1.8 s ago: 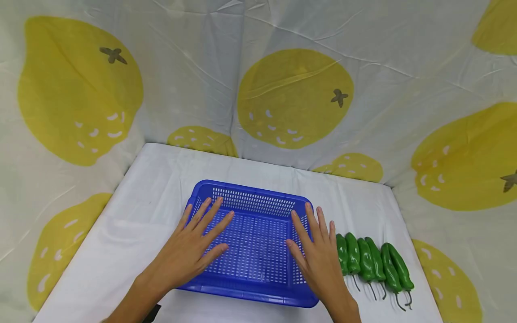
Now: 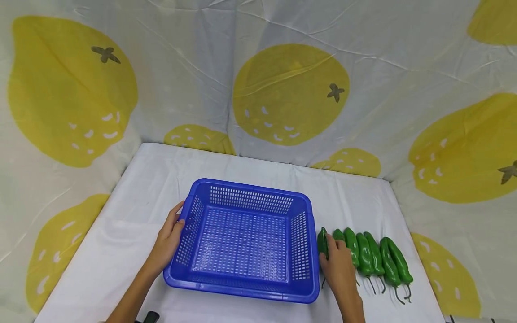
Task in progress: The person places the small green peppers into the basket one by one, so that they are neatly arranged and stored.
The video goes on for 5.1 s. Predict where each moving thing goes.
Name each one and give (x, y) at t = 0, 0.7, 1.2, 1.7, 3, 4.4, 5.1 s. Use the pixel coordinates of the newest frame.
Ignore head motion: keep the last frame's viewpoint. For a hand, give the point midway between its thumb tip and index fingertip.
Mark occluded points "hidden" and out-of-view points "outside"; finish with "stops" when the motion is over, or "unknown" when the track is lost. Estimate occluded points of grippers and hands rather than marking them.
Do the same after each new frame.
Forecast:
small green pepper: (322, 244) (322, 245) (323, 244) (329, 240) (309, 205) (239, 210) (221, 214)
right hand: (331, 244) (329, 244) (330, 244) (336, 236) (314, 199) (240, 200) (221, 204)

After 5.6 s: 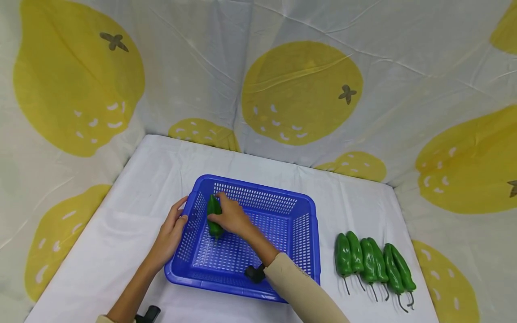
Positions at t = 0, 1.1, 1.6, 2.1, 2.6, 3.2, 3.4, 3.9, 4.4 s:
right hand: (216, 206) (225, 205) (272, 198) (318, 204) (342, 228) (356, 246) (355, 248) (345, 247) (344, 247)

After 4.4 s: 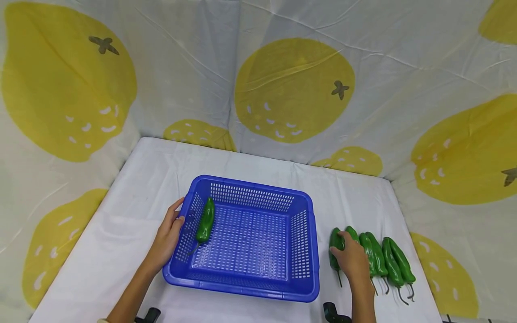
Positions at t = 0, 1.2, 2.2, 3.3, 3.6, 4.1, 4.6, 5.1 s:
small green pepper: (336, 248) (341, 243) (341, 232) (333, 222) (325, 219) (307, 215) (290, 214) (275, 210)
right hand: (343, 242) (347, 237) (348, 226) (341, 215) (331, 213) (312, 209) (293, 207) (279, 203)

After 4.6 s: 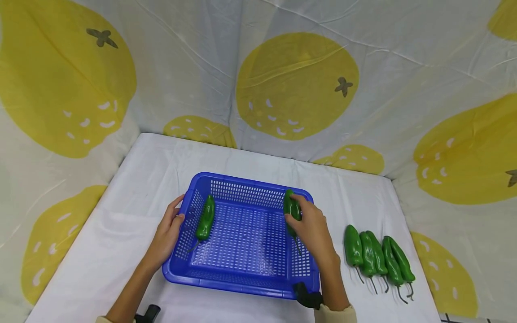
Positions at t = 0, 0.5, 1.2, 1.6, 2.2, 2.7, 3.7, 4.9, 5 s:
small green pepper: (292, 213) (277, 209) (256, 210) (242, 213) (229, 216) (222, 220) stops
right hand: (295, 206) (279, 201) (256, 203) (242, 206) (228, 210) (221, 213) (229, 207) (304, 200) (316, 204)

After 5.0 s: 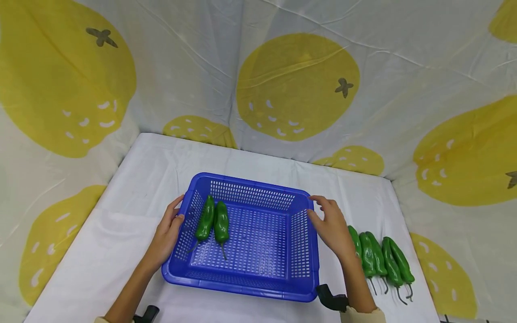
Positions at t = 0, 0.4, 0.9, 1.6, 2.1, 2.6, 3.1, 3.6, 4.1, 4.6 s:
small green pepper: (355, 244) (355, 244) (351, 245) (348, 245) (349, 245) (349, 241) (349, 235) (344, 225) (336, 216) (327, 211)
right hand: (316, 205) (348, 227) (360, 244) (357, 245) (357, 246) (358, 242) (356, 237) (351, 226) (344, 216) (335, 211)

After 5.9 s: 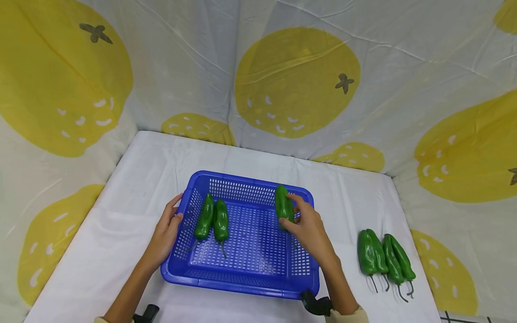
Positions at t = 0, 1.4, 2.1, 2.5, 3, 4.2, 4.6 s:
small green pepper: (284, 207) (249, 211) (237, 214) (234, 216) (233, 222) (241, 222) (241, 222)
right hand: (289, 209) (252, 211) (239, 215) (236, 218) (235, 217) (302, 193) (341, 208)

